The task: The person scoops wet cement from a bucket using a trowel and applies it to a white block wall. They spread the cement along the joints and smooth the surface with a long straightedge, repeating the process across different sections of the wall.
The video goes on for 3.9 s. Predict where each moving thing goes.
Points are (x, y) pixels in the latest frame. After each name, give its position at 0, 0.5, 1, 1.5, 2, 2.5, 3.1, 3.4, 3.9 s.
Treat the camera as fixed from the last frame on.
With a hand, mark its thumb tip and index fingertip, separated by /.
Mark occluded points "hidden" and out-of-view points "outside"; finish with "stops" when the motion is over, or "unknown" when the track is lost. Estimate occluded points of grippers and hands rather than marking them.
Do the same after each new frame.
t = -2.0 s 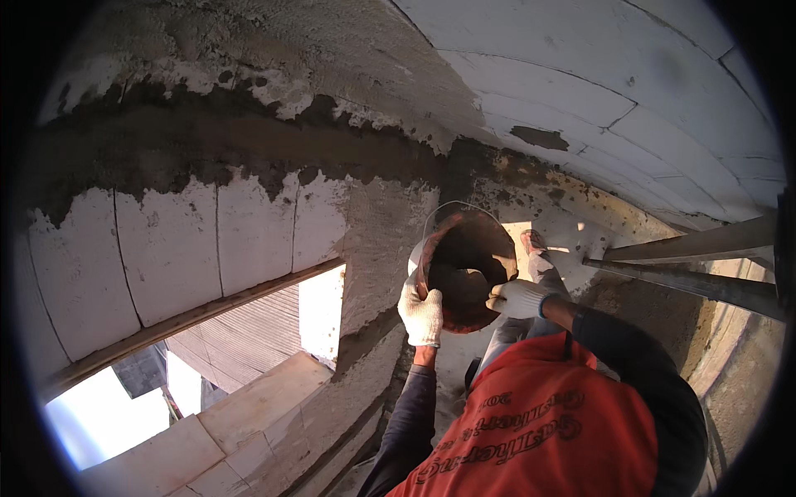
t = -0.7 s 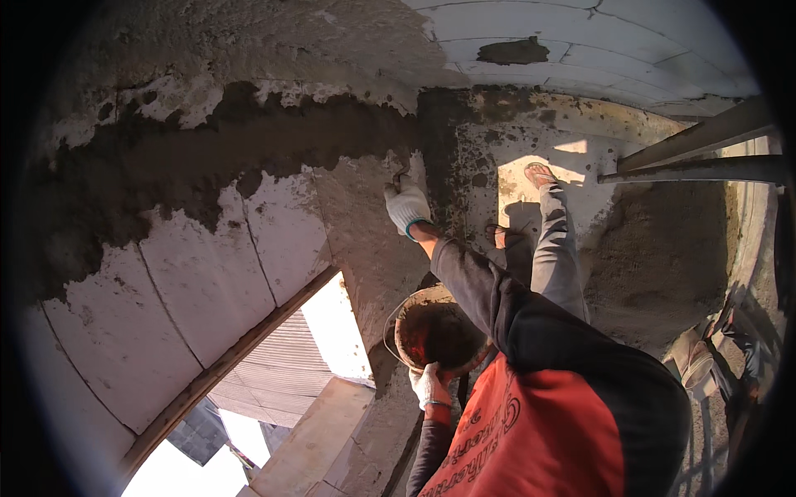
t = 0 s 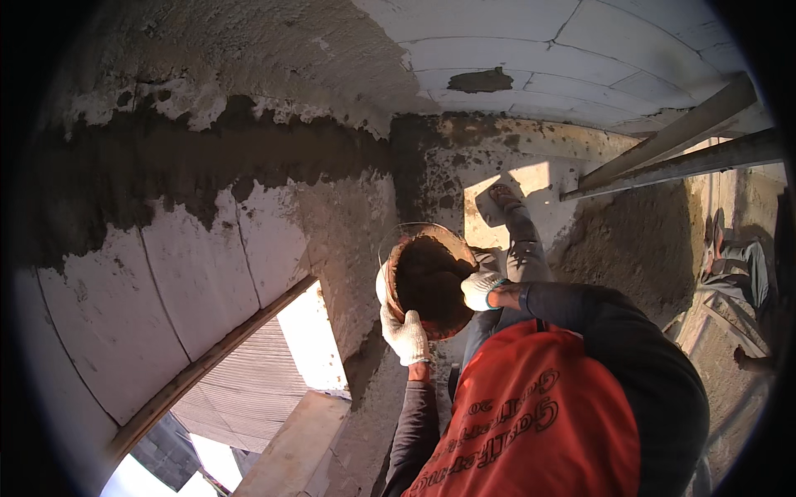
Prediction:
reddish mortar bucket: (430, 281) (429, 265) (429, 287) (427, 295) (449, 254) (471, 257) (473, 279) (454, 276) (457, 277)
wooden-handled trowel: (442, 286) (430, 278) (526, 155) (463, 256) (483, 251) (488, 242) (444, 279) stops
long metal straightedge: (690, 164) (690, 164) (690, 164) (690, 164) (690, 164) (690, 164) (690, 164) (690, 164) (743, 125)
left hand: (410, 315)/(392, 294) (409, 300)/(389, 283) (421, 317)/(408, 309) (418, 322)/(406, 312) (435, 279)/(423, 266) (459, 279)/(445, 267) (454, 281)/(456, 272) (441, 279)/(429, 268) (467, 344)/(452, 339)
right hand: (465, 299)/(472, 293) (464, 288)/(463, 279) (511, 181)/(511, 179) (471, 266)/(470, 257) (502, 272)/(507, 268) (511, 245)/(512, 232) (632, 288)/(637, 292) (639, 245)/(650, 238) (675, 163)/(699, 159)

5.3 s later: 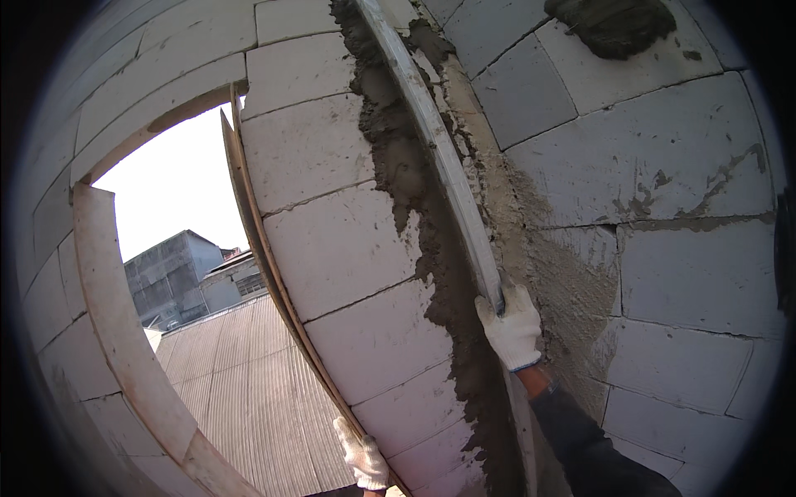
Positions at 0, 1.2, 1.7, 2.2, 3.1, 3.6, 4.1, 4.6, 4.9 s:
long metal straightedge: (463, 211) (487, 265) (500, 330) (510, 392) (460, 224) (483, 264) (507, 395) (473, 258) (464, 211)
left hand: (366, 437)/(337, 422) (367, 443)/(363, 439) (366, 449)/(361, 444) (366, 450)/(361, 447) (370, 436)/(355, 425) (366, 443)/(350, 430) (367, 448)/(361, 444) (363, 444)/(349, 431) (358, 435)/(344, 422)
right hand: (482, 302)/(501, 284) (457, 242)/(482, 213) unknown

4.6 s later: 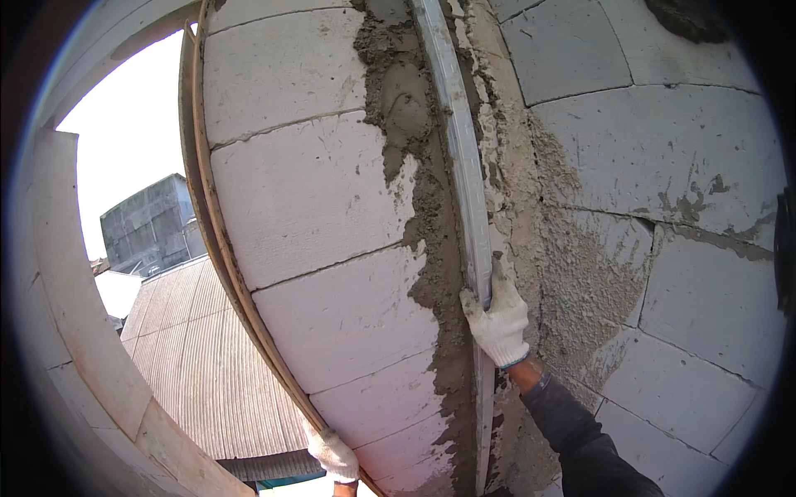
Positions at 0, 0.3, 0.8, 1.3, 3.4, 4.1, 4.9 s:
long metal straightedge: (474, 224) (474, 165) (462, 179) (517, 186) hidden (451, 240) (476, 158)
left hand: (325, 429)/(312, 411) (320, 419)/(307, 398) (327, 425)/(305, 400) (329, 423)/(306, 401) (334, 431)/(327, 425) (326, 430)/(314, 409) (329, 418)/(309, 398)
right hand: (467, 288)/(494, 254) (472, 224)/(493, 197) (463, 253)/(489, 226) (510, 239)/(532, 216) unknown

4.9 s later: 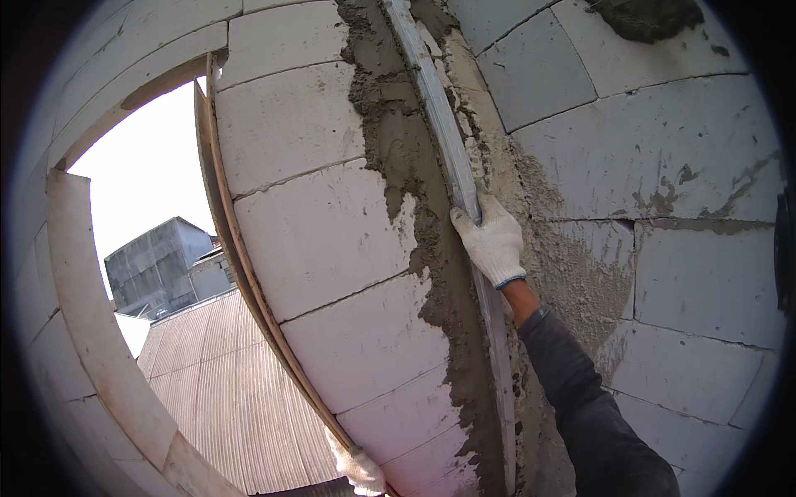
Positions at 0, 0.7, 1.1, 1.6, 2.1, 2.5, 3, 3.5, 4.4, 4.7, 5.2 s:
long metal straightedge: (464, 193) (471, 184) (482, 302) (496, 394) (494, 403) (502, 396) (479, 271) (457, 210) (459, 247) (474, 227) (480, 244)
left hand: (352, 442)/(330, 426) (351, 444)/(325, 430) (355, 448)/(343, 435) (355, 456)/(351, 454) (356, 457)/(347, 452) (354, 463)/(336, 453) (340, 457)/(328, 445) (342, 446)/(327, 433) (348, 442)/(326, 428) (348, 449)/(331, 435) (345, 453)/(328, 439)
right hand: (458, 222)/(482, 203) (463, 202)/(487, 183) (460, 259)/(484, 230) (473, 290)/(490, 266) (474, 317)/(491, 296) (489, 379)/(506, 357) (477, 330)/(498, 301) (461, 258)/(480, 238) (473, 352)/(494, 324) (469, 251)/(492, 229) (472, 270)/(496, 246)

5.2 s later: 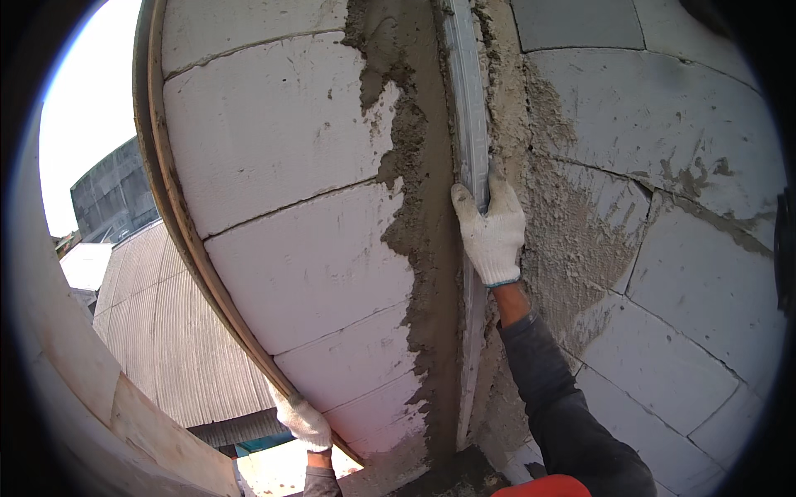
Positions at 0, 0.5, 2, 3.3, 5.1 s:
long metal straightedge: (474, 162) (475, 325) (525, 326) (518, 333) (487, 107)
left hand: (291, 394)/(274, 375) (296, 426)/(269, 410) (466, 416)/(475, 409) (451, 430)/(461, 430) (469, 351)/(495, 341)
right hand: (460, 190)/(491, 168) (459, 200)/(494, 176) (486, 313)/(507, 293) (461, 349)/(495, 317) (470, 132)/(500, 112)

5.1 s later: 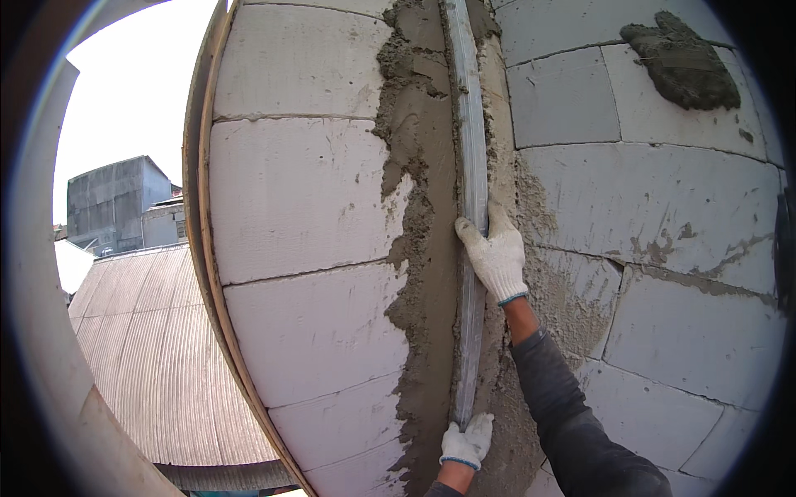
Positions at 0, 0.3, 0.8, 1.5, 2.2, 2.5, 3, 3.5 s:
long metal straightedge: (474, 199) (359, 278) (603, 435) hidden hidden hidden hidden hidden
left hand: (447, 427)/(472, 418) outside/(429, 494) unknown
right hand: (464, 225)/(489, 207) (395, 413)/(417, 373) (556, 485)/(594, 456) unknown

